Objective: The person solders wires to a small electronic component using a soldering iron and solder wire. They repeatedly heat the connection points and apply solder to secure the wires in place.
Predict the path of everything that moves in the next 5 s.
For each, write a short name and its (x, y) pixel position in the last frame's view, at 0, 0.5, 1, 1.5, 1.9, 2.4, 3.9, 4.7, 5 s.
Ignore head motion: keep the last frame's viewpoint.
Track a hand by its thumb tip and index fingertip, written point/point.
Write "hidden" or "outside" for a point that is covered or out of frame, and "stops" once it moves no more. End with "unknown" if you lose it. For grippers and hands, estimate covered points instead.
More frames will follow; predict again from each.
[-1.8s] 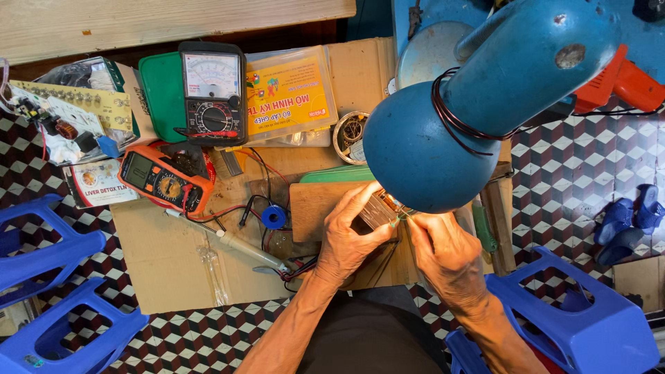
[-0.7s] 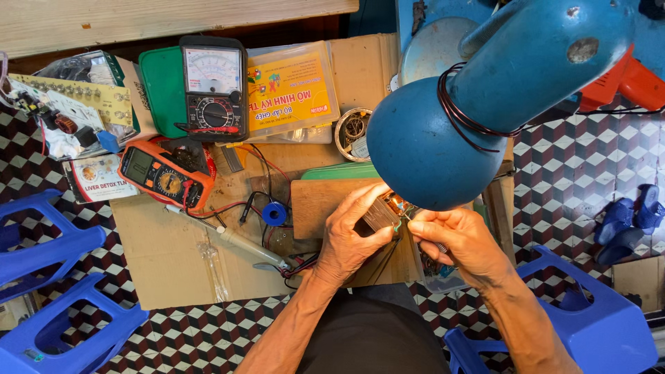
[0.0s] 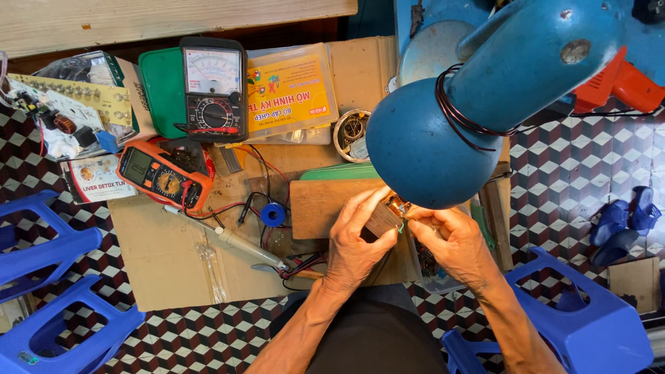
small transformer with copper prongs and green wires: (384, 217) (373, 201) (381, 195) stops
thin metal tool with coiled spring handle: hidden hidden hidden (483, 244) (435, 195) (427, 193) (433, 200) (426, 198) (427, 201)
left hand: (392, 229)/(385, 187) (377, 208)/(365, 174) (381, 202)/(376, 169) (385, 197)/(379, 169) (385, 196)/(381, 170) (383, 199)/(377, 174) (383, 209)/(378, 188) (381, 203)/(376, 182) (380, 202)/(376, 182)
right hand: (415, 226)/(411, 216) (447, 231)/(439, 226) (390, 230)/(393, 218) (464, 243)/(467, 229) (413, 190)/(420, 175) (409, 187)/(414, 173) (416, 190)/(415, 182) (408, 188)/(399, 183) (408, 187)/(401, 180)

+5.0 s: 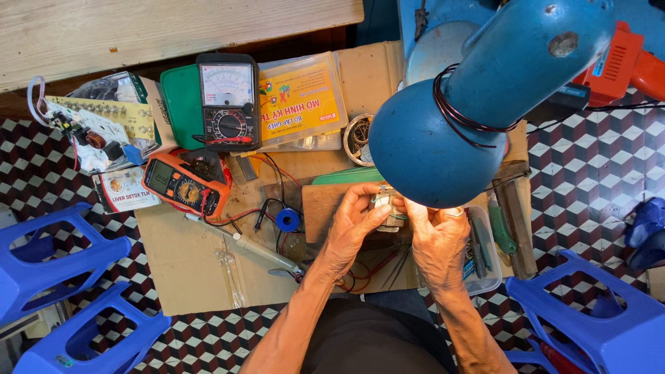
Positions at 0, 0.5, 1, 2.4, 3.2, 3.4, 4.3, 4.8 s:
right hand: (411, 194)/(404, 188) (414, 196)/(409, 192) (411, 199)/(412, 192) (411, 206)/(415, 194) (408, 206)/(414, 194) (409, 206)/(414, 194) (409, 202)/(412, 191) (414, 205)/(418, 193)

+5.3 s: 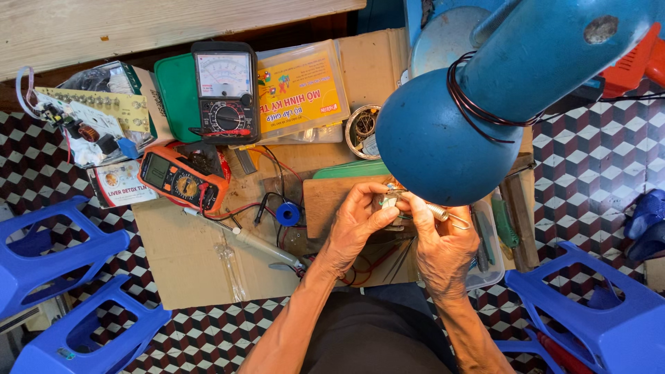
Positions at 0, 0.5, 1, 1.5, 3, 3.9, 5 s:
small transformer with copper prongs and green wires: (391, 203) (391, 203) (393, 204) (394, 219) (411, 253) (384, 204) (348, 219)
thin metal tool with coiled spring handle: (436, 211) (435, 210) (460, 234) (445, 253) hidden (500, 231) (413, 235)
left hand: (391, 212)/(388, 191) (390, 210)/(387, 190) (393, 213)/(381, 182) (414, 222)/(383, 195) (413, 293)/(410, 231) (399, 220)/(389, 186) (323, 221)/(368, 192)
right hand: (415, 201)/(419, 191) (415, 198)/(418, 185) (462, 223)/(443, 221) (426, 236)/(430, 220) (441, 283)/(419, 252) (530, 224)/(503, 220) (392, 233)/(390, 222)

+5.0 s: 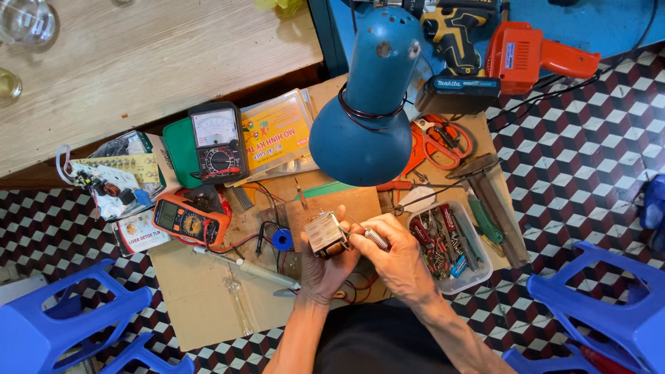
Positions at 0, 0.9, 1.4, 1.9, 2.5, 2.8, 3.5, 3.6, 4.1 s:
small transformer with copper prongs and green wires: (326, 235) (325, 239) (348, 232) (348, 218) (347, 215) (348, 217) (347, 224) stops
thin metal tool with coiled spring handle: (375, 239) (372, 248) (394, 240) (389, 222) (378, 221) (379, 221) (378, 229) stops
left hand: (303, 237)/(342, 211) (304, 247)/(338, 221) (341, 239)/(350, 211) (356, 225)/(351, 201) (359, 227)/(344, 201) (361, 228)/(341, 205) (367, 231)/(343, 209) stops
right hand: (356, 238)/(356, 231) (352, 249)/(356, 237) (377, 242)/(376, 237) (382, 229)/(387, 204) (366, 224)/(374, 209) (370, 224)/(377, 211) (370, 231)/(378, 219) stops

